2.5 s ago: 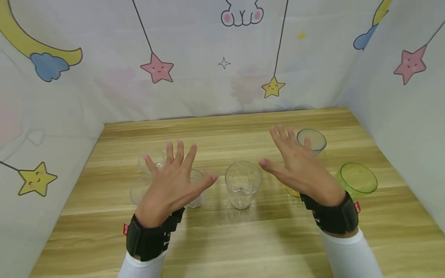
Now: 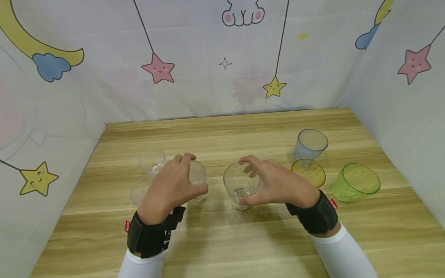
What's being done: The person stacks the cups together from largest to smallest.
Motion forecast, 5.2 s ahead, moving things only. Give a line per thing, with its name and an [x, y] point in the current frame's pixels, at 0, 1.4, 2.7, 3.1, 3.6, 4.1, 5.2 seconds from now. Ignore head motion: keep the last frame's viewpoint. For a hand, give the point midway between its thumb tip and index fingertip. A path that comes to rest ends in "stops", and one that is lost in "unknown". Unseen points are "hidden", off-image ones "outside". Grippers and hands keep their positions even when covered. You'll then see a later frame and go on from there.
clear plastic cup: [191, 181] [200, 160] [221, 165] [227, 168] [235, 172] [241, 174] [241, 176]
left hand: [196, 171] [199, 152] [218, 159] [226, 162] [237, 168] [244, 168] [241, 172]

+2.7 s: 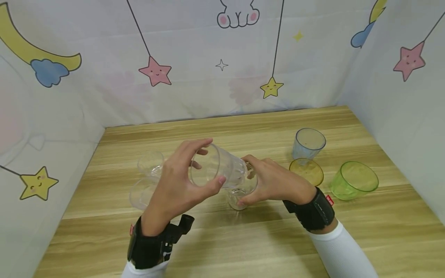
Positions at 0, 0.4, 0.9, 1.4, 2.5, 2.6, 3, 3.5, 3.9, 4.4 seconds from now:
clear plastic cup: [218, 166] [223, 168] [232, 172] [238, 174] stops
left hand: [214, 159] [223, 163] [233, 168] [240, 169] [238, 172] [234, 172] [226, 172] [216, 169] [206, 168] [195, 168]

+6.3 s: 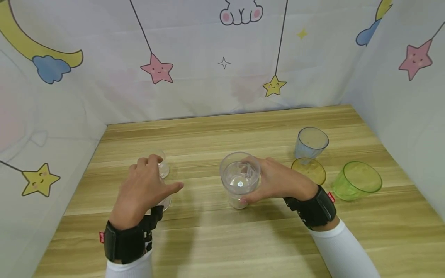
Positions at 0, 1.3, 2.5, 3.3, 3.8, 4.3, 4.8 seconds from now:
clear plastic cup: [152, 193] [153, 193] [157, 189] [166, 182] [173, 178] [177, 174] [184, 169]
left hand: [169, 172] [161, 183] [162, 177] [171, 169] [177, 167] [182, 164] [189, 158]

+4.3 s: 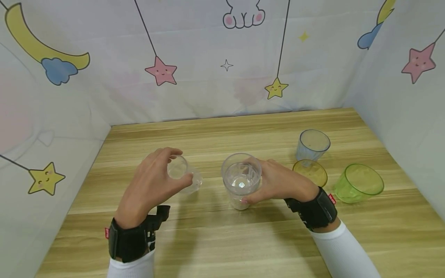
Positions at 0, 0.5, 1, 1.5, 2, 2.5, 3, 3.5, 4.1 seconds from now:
clear plastic cup: [179, 173] [186, 168] [190, 165] [194, 162] [196, 160] [201, 160] [205, 160] [209, 159] [219, 160]
left hand: [184, 164] [192, 158] [193, 155] [193, 149] [192, 148] [196, 148] [199, 148] [200, 147] [211, 151]

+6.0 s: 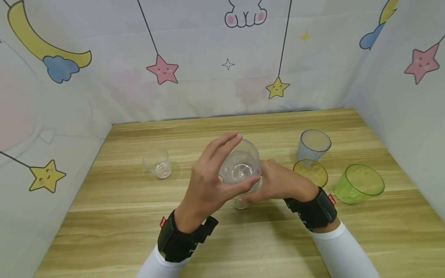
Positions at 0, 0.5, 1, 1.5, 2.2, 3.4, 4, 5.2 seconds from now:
left hand: [245, 158] [247, 158] [246, 157] [239, 158] [242, 161] [244, 168] stops
right hand: [234, 183] [234, 186] [234, 186] [235, 186] [237, 185] [244, 180] [260, 173] [275, 170]

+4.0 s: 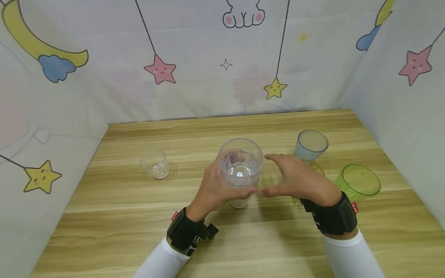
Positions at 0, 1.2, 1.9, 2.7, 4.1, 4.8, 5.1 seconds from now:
yellow plastic cup: [306, 178] [306, 178] [303, 179] [303, 177] [295, 164] [290, 160] [290, 158]
right hand: [258, 173] [273, 170] [284, 170] [284, 168] [280, 150] [280, 144] [283, 141]

